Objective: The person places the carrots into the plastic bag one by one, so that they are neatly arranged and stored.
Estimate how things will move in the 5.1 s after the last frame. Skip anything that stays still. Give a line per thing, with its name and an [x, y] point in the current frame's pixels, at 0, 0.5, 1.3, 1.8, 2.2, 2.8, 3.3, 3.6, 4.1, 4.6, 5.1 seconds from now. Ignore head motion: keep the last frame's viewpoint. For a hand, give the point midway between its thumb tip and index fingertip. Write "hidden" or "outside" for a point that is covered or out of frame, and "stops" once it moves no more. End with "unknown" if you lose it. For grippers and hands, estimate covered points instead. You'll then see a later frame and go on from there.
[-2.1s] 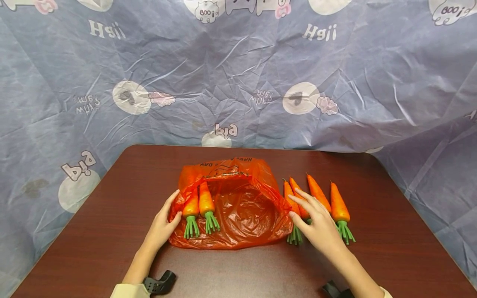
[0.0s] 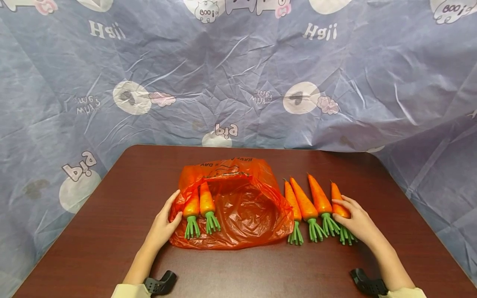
orange toy carrot: [340, 208] [341, 206] [332, 204] [322, 209] [312, 211] [294, 218] [272, 227] [261, 226] [246, 216] [234, 207] [223, 203]
right hand: [339, 208] [339, 206] [328, 203] [318, 209] [308, 214] [291, 222] [270, 231] [260, 229] [244, 220] [232, 208] [220, 205]

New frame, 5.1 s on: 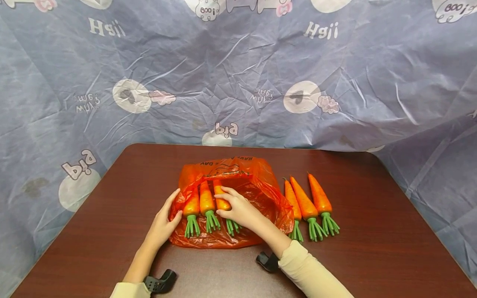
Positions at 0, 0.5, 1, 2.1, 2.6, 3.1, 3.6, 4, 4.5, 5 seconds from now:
right hand: [220, 204] [218, 203] [217, 203] [230, 203] [249, 206] [272, 204] [296, 203] [311, 202] [324, 204] [325, 206]

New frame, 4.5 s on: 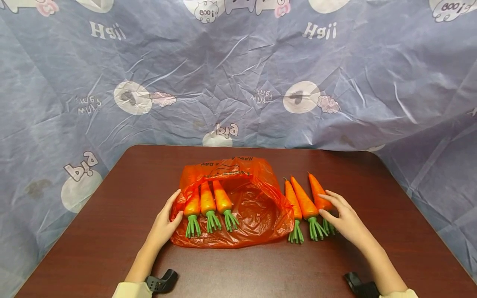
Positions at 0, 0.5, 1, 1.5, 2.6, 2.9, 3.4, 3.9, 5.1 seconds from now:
orange toy carrot: [322, 201] [322, 201] [322, 201] [324, 198] [288, 212] [281, 217] [265, 219] [252, 210] [235, 197]
right hand: [324, 203] [325, 205] [325, 204] [327, 202] [292, 220] [285, 226] [269, 228] [255, 216] [235, 201]

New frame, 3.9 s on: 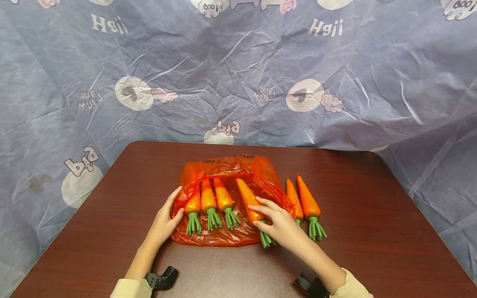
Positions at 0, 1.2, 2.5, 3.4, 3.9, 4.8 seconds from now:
orange toy carrot: [253, 209] [236, 195] stops
right hand: [256, 216] [236, 199] [243, 204] [287, 206] [308, 201] [310, 206]

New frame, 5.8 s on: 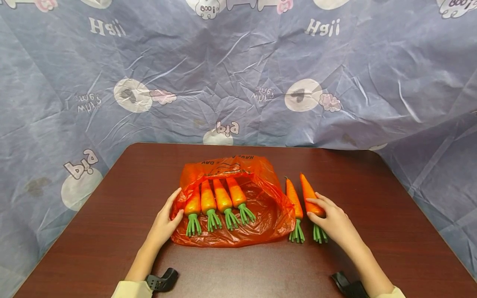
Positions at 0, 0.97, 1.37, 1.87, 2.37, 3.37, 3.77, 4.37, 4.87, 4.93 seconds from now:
orange toy carrot: [312, 204] [304, 207] [293, 217] [273, 226] [262, 214] [252, 195] [249, 191] stops
right hand: [313, 207] [303, 213] [292, 225] [274, 233] [263, 220] [253, 202] [252, 198] [249, 199] stops

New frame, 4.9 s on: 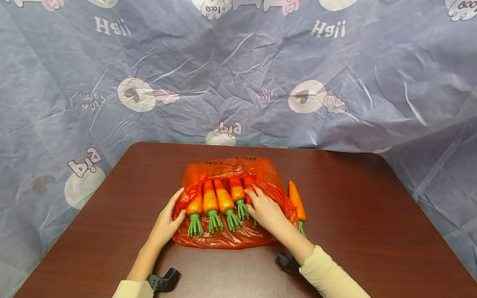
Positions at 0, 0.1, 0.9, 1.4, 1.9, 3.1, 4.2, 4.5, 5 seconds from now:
orange toy carrot: [298, 209] [298, 209] [298, 209] [298, 209] [298, 209] [308, 207] [317, 198] [314, 204] [296, 216]
right hand: [250, 198] [250, 199] [271, 208] [300, 198] [301, 204] [305, 208] [308, 200] [300, 204] [283, 219]

